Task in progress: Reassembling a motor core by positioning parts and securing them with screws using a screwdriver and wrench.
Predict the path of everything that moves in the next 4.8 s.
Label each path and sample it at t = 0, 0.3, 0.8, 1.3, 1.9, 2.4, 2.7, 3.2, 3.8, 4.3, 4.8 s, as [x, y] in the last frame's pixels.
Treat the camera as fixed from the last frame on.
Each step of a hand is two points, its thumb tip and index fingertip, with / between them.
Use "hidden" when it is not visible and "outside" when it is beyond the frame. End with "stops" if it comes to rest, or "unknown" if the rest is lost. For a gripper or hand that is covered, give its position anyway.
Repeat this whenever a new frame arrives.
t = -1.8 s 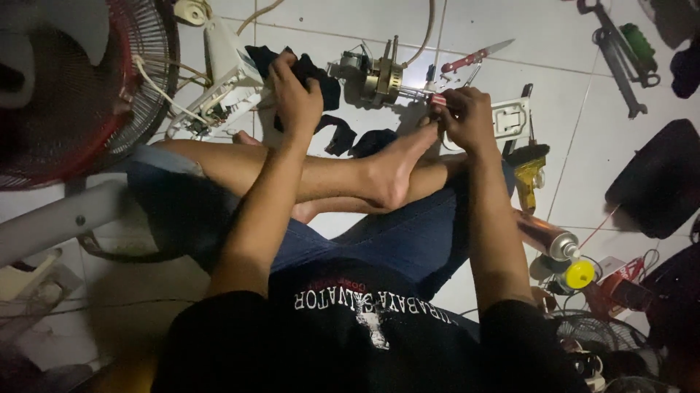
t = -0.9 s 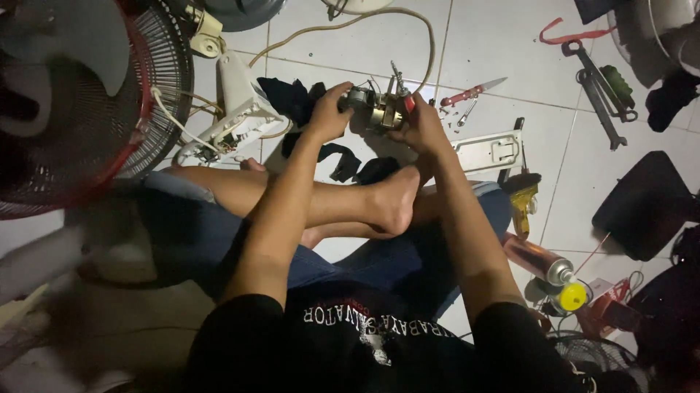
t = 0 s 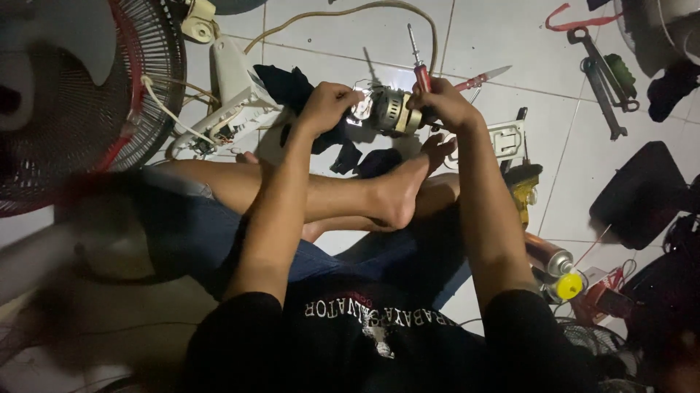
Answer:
metal fan motor: [389, 109] [389, 107] [390, 106] [391, 109] [390, 110] [382, 111] [379, 112] [376, 105] [379, 95] [387, 102] [395, 109]
red-handled screwdriver: [421, 74] [421, 73] [423, 70] [427, 75] [424, 76] [408, 74] [406, 74] [410, 71] [425, 75] [463, 90] [454, 113]
black cloth rag: [303, 94] [303, 94] [303, 94] [303, 94] [303, 94] [303, 94] [303, 94] [303, 94] [303, 94] [339, 133] [380, 105]
left hand: [360, 97]/[356, 104] [359, 93]/[351, 107] [361, 88]/[349, 107] [366, 91]/[355, 105] [366, 95]/[354, 109] [348, 100]/[347, 116] [344, 102]/[345, 118] [344, 96]/[344, 115] [345, 83]/[343, 105] [337, 134]/[337, 135] [380, 99]/[386, 82]
right hand: [418, 102]/[415, 95] [419, 96]/[411, 97] [419, 90]/[413, 93] [418, 91]/[418, 93] [413, 94]/[413, 95] [399, 81]/[394, 98] [396, 87]/[398, 101] [398, 83]/[403, 97] [412, 88]/[415, 89] [466, 98]/[457, 99] [465, 122]/[462, 110]

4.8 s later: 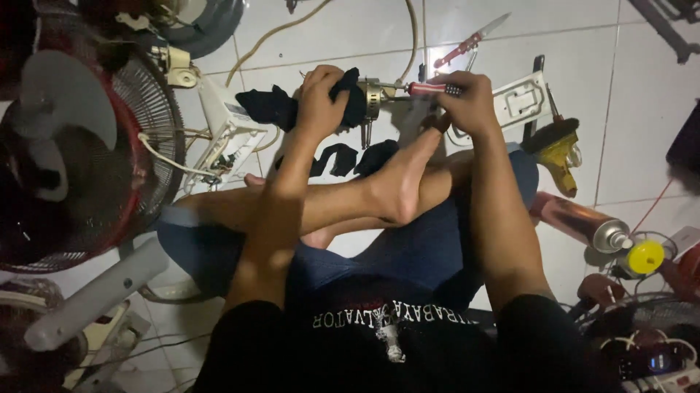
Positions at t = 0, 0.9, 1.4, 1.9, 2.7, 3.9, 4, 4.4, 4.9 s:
metal fan motor: [364, 99] [363, 100] [364, 101] [364, 104] [382, 114] [382, 121] [383, 121] [383, 122] [382, 116]
red-handled screwdriver: [422, 90] [418, 89] [419, 88] [415, 93] [436, 106] stops
black cloth rag: [349, 98] [348, 101] [349, 102] [348, 105] [366, 121] [368, 129] [369, 129] [368, 130] [368, 124]
left hand: [341, 94]/[343, 76] [345, 93]/[343, 76] [346, 95]/[345, 81] [345, 97]/[345, 84] [422, 176]/[417, 106] [366, 119]/[368, 108] [366, 118]/[368, 108] [366, 119]/[368, 106] [436, 152]/[436, 102]
right hand: [436, 97]/[431, 83] [431, 93]/[424, 84] [427, 103]/[424, 81] [430, 104]/[434, 85] [454, 90]/[452, 96] [450, 95]/[451, 110] [448, 101]/[449, 106] [453, 96]/[447, 101] [463, 77]/[451, 89]

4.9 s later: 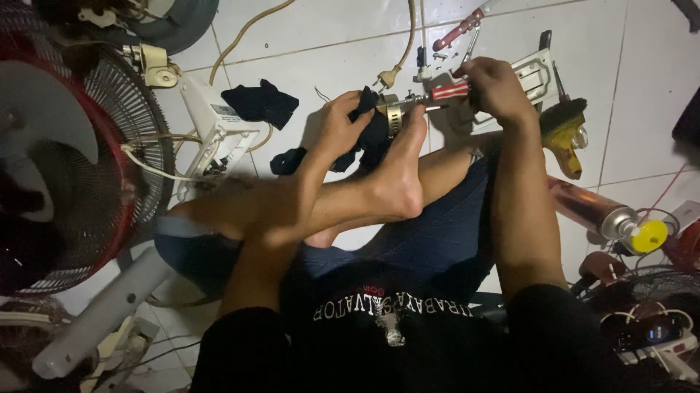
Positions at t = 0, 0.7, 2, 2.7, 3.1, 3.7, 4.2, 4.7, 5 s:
left hand: [445, 157]/[444, 101] [445, 160]/[440, 108] [444, 156]/[445, 99] [417, 158]/[419, 103] [417, 148]/[415, 102] [413, 152]/[405, 91] [375, 115]/[369, 94] [359, 110]/[354, 95] [369, 112]/[362, 95]
right hand: [472, 63]/[459, 76] [460, 85]/[456, 75] [467, 77]/[458, 73] [462, 91]/[456, 69] [462, 93]/[460, 70] [471, 67]/[462, 71] [461, 98]/[460, 70] stops

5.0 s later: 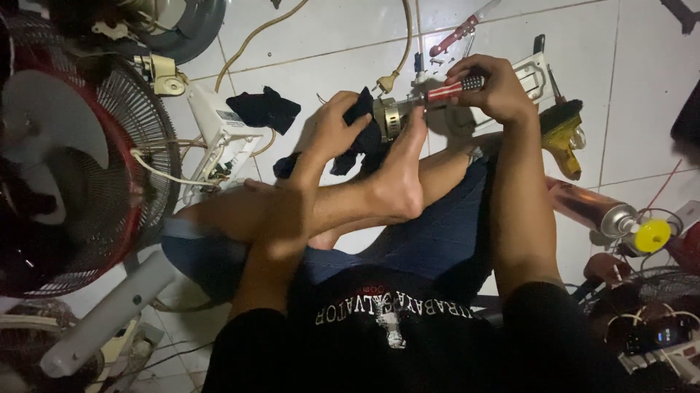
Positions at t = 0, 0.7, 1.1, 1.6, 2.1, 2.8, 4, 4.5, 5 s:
black cloth rag: [365, 123] [374, 124] [374, 123] [370, 121] [371, 122] [324, 105] [317, 111] stops
left hand: [365, 119]/[358, 103] [391, 133]/[389, 104] [368, 121]/[367, 99] [366, 119]/[365, 100] [366, 119]/[364, 102] [428, 135]/[447, 105] [392, 126]/[392, 114] [367, 116]/[368, 113] [367, 117]/[369, 112]
right hand: [455, 104]/[452, 77] [458, 94]/[455, 77] [457, 95]/[454, 77] [460, 97]/[457, 76] [456, 96]/[453, 77] [457, 95]/[453, 75] [455, 96]/[453, 77] [455, 97]/[453, 76] [463, 82]/[455, 76]

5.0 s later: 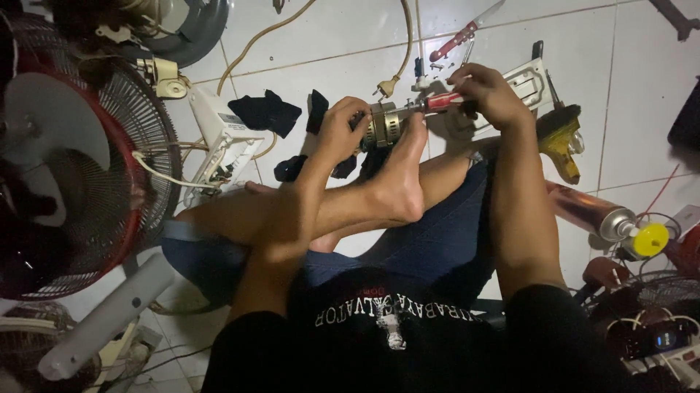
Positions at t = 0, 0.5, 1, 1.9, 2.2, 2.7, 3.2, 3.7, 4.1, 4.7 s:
metal fan motor: [381, 124] [378, 125] [379, 124] [374, 127] [374, 127] [373, 124] [374, 120] [336, 129] [333, 116] [347, 93]
red-handled screwdriver: [437, 103] [436, 103] [439, 102] [438, 103] [437, 102] [441, 93] [473, 79] [492, 83] [493, 86] [397, 78]
left hand: [366, 120]/[368, 115] [364, 119]/[367, 114] [365, 122]/[368, 112] [279, 75]/[283, 75] [296, 81]/[293, 69] [366, 156]/[358, 105] [362, 146]/[363, 105] [429, 229]/[427, 134] [399, 179]/[399, 123] [335, 119]/[333, 76]
right hand: [461, 86]/[453, 80] [459, 104]/[453, 72] [462, 106]/[452, 75] [461, 107]/[451, 79] [461, 105]/[450, 79] [457, 100]/[450, 83] [487, 94]/[484, 74] [503, 94]/[481, 90] [473, 90]/[470, 99] [362, 91]/[383, 94]

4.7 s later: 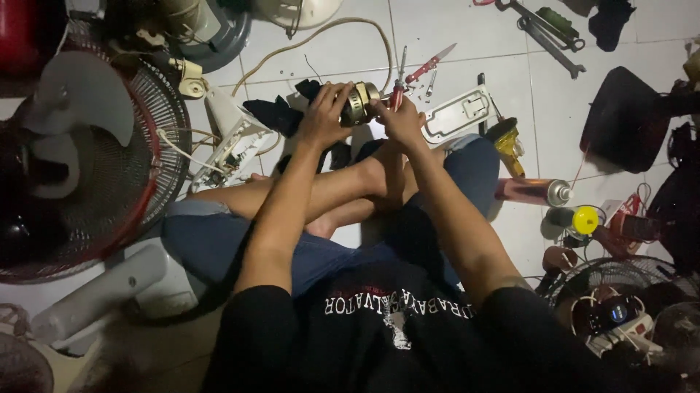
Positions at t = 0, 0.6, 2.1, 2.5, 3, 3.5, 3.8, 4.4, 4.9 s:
red-handled screwdriver: [397, 94] [385, 100] [455, 100] [455, 100] [407, 109] [401, 112] [403, 112] [526, 163] [552, 180]
black cloth rag: [310, 92] [310, 92] [301, 108] [340, 142] [341, 150] stops
left hand: [345, 126]/[351, 85] [344, 106]/[358, 93] [317, 134]/[298, 121] [339, 135]/[339, 130] [348, 127]/[348, 120] [346, 124]/[345, 116] [348, 124]/[348, 120] [349, 128]/[347, 122] [345, 122]/[343, 119]
right hand: [370, 102]/[385, 108] [366, 119]/[382, 116] [436, 108]/[441, 109] [453, 104]/[447, 109] [412, 118]/[411, 107] [409, 119]/[408, 110] [410, 120]/[408, 110] [515, 173]/[529, 161] [545, 187]/[562, 175]

